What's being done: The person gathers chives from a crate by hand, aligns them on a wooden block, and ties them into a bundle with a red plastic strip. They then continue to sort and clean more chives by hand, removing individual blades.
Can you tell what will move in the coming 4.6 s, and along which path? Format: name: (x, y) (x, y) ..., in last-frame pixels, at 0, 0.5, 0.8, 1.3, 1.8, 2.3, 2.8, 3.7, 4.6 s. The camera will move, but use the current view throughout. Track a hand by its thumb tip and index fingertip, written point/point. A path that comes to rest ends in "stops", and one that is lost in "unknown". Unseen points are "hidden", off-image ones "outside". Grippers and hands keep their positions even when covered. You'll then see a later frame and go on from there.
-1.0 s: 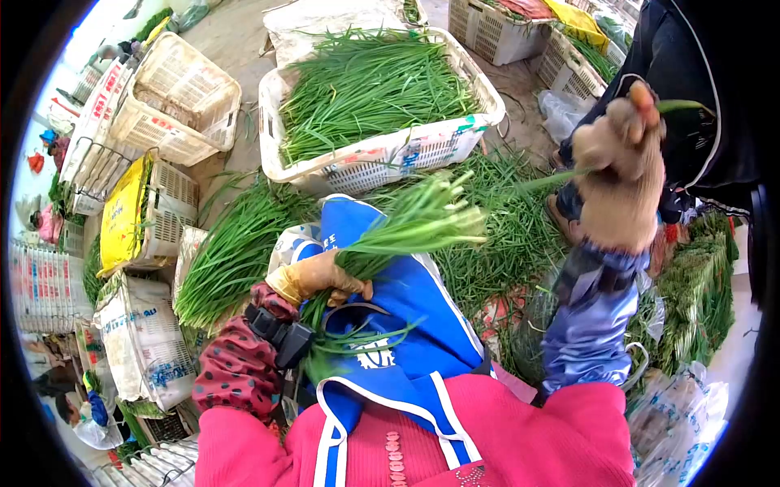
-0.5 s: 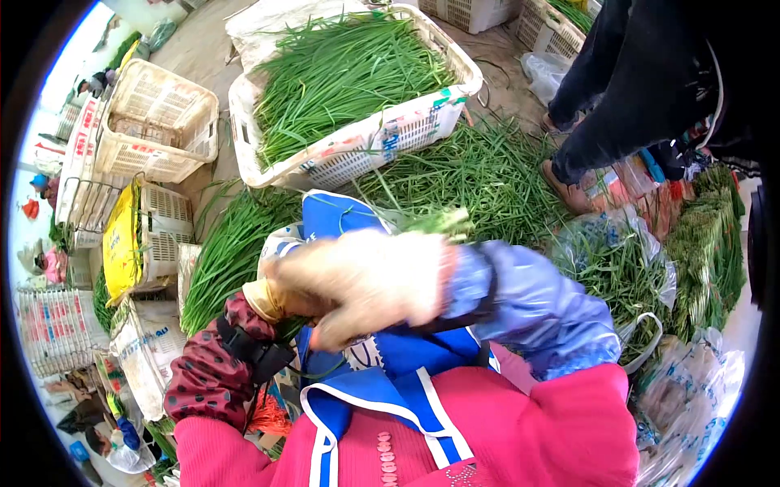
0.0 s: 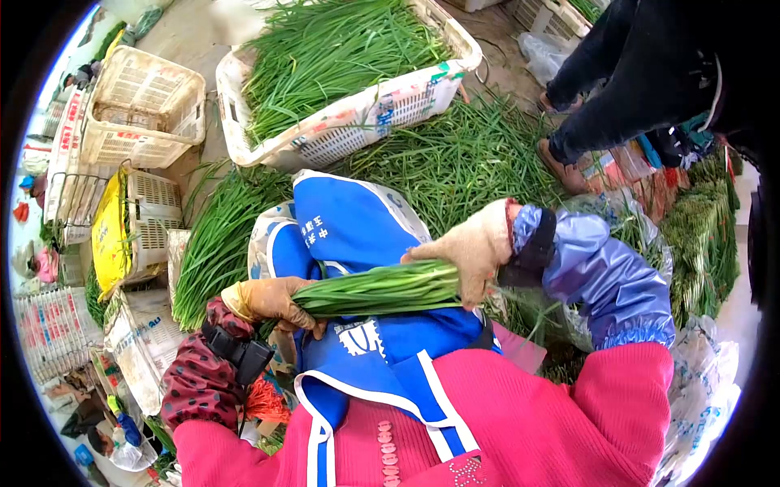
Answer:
bunch of green chives: (366, 292) (351, 279) (323, 264) (331, 263) (329, 263) (317, 251) (313, 250) (323, 252) (358, 263)
small tuft of chive leaf scraps: hidden (498, 231) (545, 107) hidden hidden hidden hidden hidden hidden
left hand: (312, 329)/(331, 315) (304, 331)/(323, 325) (295, 326)/(311, 321) (308, 333)/(322, 324) (306, 330)/(321, 328) (305, 319)/(325, 319) (307, 322)/(327, 304) (320, 324)/(334, 308) (334, 325)/(349, 305)
right hand: (475, 305)/(413, 263) (520, 247)/(518, 244) (548, 126)/(549, 115) (394, 216)/(374, 186) (466, 157)/(464, 155) (422, 182)/(416, 182) (480, 111)/(474, 113) (440, 107)/(436, 97) (358, 187)/(367, 174)

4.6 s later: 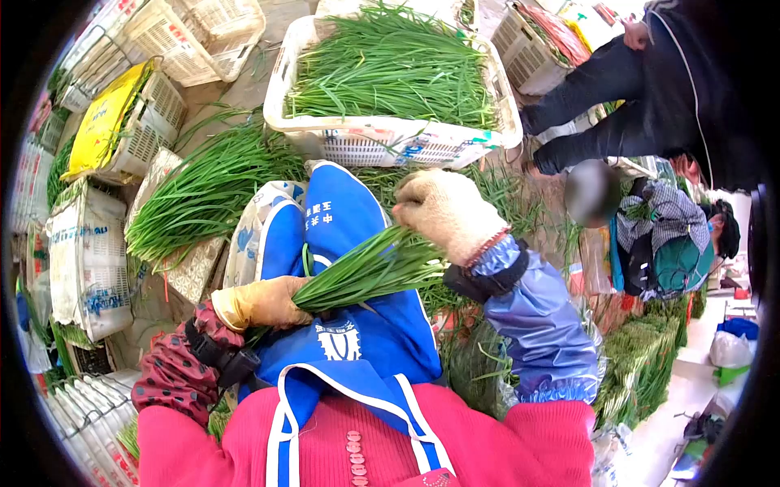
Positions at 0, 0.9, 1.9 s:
bunch of green chives: (360, 274) (363, 259) (387, 243)
left hand: (314, 322)/(333, 309) (315, 327)/(332, 311) (337, 329)/(366, 305)
right hand: (403, 209)/(411, 200) (455, 231)/(449, 216) (519, 128)/(492, 121)

